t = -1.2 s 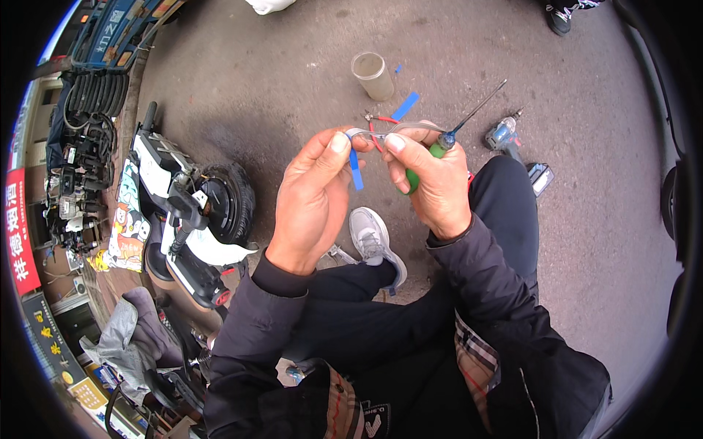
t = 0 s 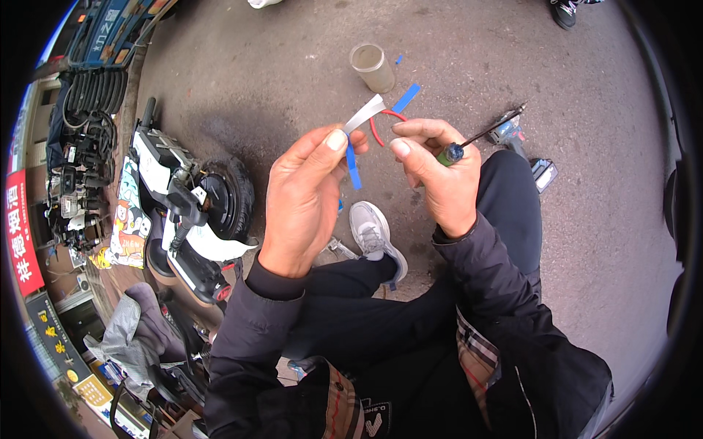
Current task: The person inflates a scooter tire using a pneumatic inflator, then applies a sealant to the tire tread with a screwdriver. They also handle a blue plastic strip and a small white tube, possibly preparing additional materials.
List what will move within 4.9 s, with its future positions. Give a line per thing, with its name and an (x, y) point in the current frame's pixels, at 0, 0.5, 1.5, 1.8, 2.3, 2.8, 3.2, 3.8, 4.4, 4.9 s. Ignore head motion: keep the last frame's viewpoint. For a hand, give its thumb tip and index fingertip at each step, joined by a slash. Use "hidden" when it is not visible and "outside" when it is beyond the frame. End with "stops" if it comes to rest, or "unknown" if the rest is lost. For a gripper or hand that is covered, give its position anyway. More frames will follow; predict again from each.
green-handled screwdriver: (456, 150) (515, 116) (457, 155) (456, 150) (481, 133) (468, 141) (442, 149) (519, 123) (459, 144) (475, 144)
white strip with blue plastic backing: (349, 128) (375, 160) (415, 213) (424, 201) (425, 202) (426, 203) (426, 204) (380, 161) (387, 157) (401, 149)
left hand: (329, 139)/(351, 128) (366, 165)/(373, 159) (397, 217)/(410, 207) (397, 207)/(415, 194) (440, 214)/(439, 208) (428, 220)/(437, 215) (400, 217)/(418, 204) (365, 173)/(367, 161) (378, 173)/(376, 158) (375, 174)/(375, 163)
right hand: (394, 146)/(397, 127) (477, 109)/(456, 98) (412, 186)/(404, 183) (412, 178)/(401, 176) (455, 156)/(454, 155) (446, 167)/(427, 167) (414, 172)/(394, 178) (475, 113)/(468, 109) (404, 150)/(397, 144) (420, 146)/(414, 141)

